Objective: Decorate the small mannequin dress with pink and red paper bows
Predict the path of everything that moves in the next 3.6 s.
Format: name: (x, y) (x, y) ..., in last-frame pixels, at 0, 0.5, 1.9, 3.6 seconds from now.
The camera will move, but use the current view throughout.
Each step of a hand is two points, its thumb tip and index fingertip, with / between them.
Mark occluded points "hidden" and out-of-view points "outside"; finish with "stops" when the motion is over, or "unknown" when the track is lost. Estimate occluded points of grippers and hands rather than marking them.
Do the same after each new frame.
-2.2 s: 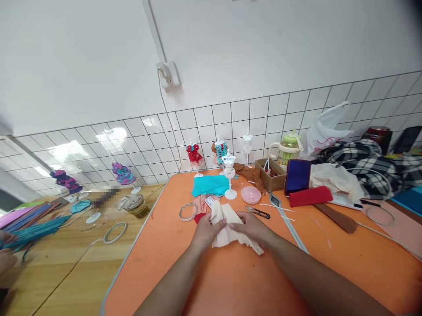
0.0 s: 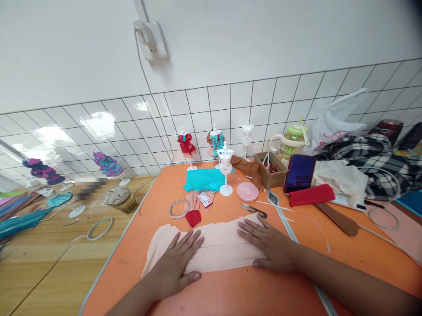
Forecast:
pale pink paper sheet: (214, 247) (215, 248) (212, 269) hidden
small black thread snips: (255, 211) (255, 211) (260, 204) (244, 231)
left hand: (200, 275)/(205, 239) (209, 260)/(213, 233) (206, 254)/(205, 246) unknown
right hand: (256, 266)/(239, 233) (236, 265)/(222, 234) (264, 208)/(261, 206) (239, 217)/(243, 231)

